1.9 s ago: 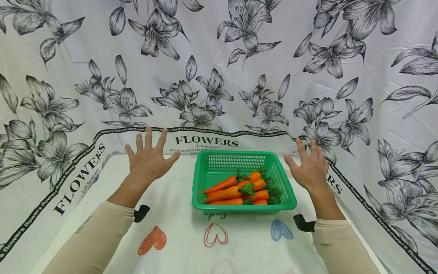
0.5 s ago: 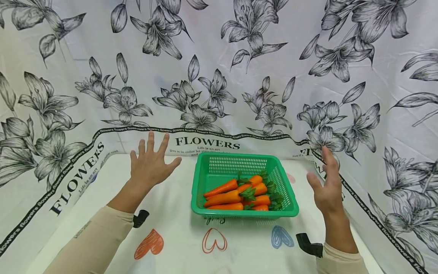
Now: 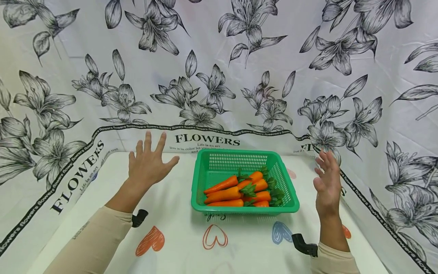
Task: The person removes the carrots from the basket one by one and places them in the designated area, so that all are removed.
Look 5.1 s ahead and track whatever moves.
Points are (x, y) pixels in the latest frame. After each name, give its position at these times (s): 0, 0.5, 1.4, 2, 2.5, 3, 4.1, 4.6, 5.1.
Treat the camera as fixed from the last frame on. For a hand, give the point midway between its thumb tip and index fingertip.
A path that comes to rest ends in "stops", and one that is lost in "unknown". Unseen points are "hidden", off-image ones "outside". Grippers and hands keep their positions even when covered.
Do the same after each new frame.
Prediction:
right hand: (319, 167) (310, 174) (290, 182) (286, 187) (285, 190) (282, 193) stops

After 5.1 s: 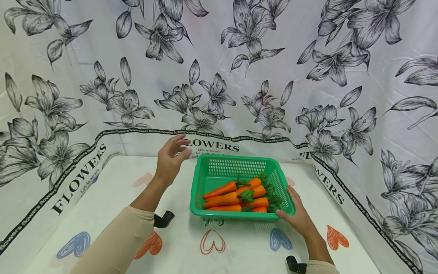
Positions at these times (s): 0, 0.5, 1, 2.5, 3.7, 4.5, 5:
orange carrot with green leaves: (222, 190) (222, 190) (222, 190) (222, 190) hidden (229, 170) (222, 157)
left hand: (182, 143) (198, 148) (216, 150) (230, 174) unknown

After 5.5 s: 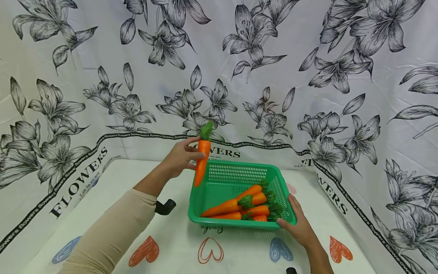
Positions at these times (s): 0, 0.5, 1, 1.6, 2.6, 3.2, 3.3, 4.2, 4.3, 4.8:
orange carrot with green leaves: (202, 161) (187, 159) (179, 157) (177, 166) (182, 179) (182, 181) stops
left hand: (198, 146) (181, 144) (173, 144) (171, 156) (178, 170) (179, 173) (179, 174) (177, 176) (177, 176) (179, 178)

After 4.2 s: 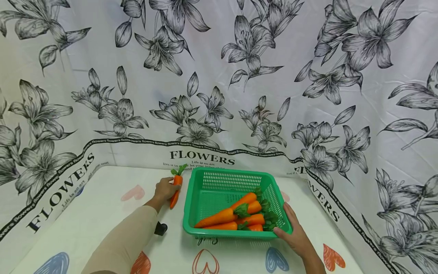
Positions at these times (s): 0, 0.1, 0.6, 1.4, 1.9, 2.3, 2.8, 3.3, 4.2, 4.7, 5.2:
left hand: (170, 183) (170, 183) (173, 186) (169, 186) (168, 170) (181, 155) (208, 160) (228, 177) (227, 201) (228, 209) (227, 212)

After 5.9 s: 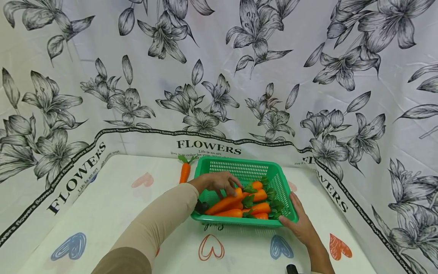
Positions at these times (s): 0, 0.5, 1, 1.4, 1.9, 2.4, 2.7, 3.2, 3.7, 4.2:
orange carrot with green leaves: (227, 202) (229, 196) (233, 187) (234, 183) (230, 179) (221, 175) (218, 170) (209, 165) (194, 155) (184, 151)
left hand: (234, 192) (235, 183) (234, 171) (233, 166) (226, 160) (218, 155) (213, 153) (204, 147) (189, 137) (178, 133)

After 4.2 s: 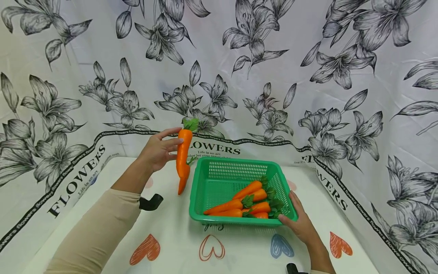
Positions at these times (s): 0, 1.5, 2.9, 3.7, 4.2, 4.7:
orange carrot with green leaves: (183, 151) (169, 155) (167, 171) (167, 175) (169, 176) (168, 178)
left hand: (176, 134) (163, 140) (162, 160) (162, 164) (163, 166) (162, 168)

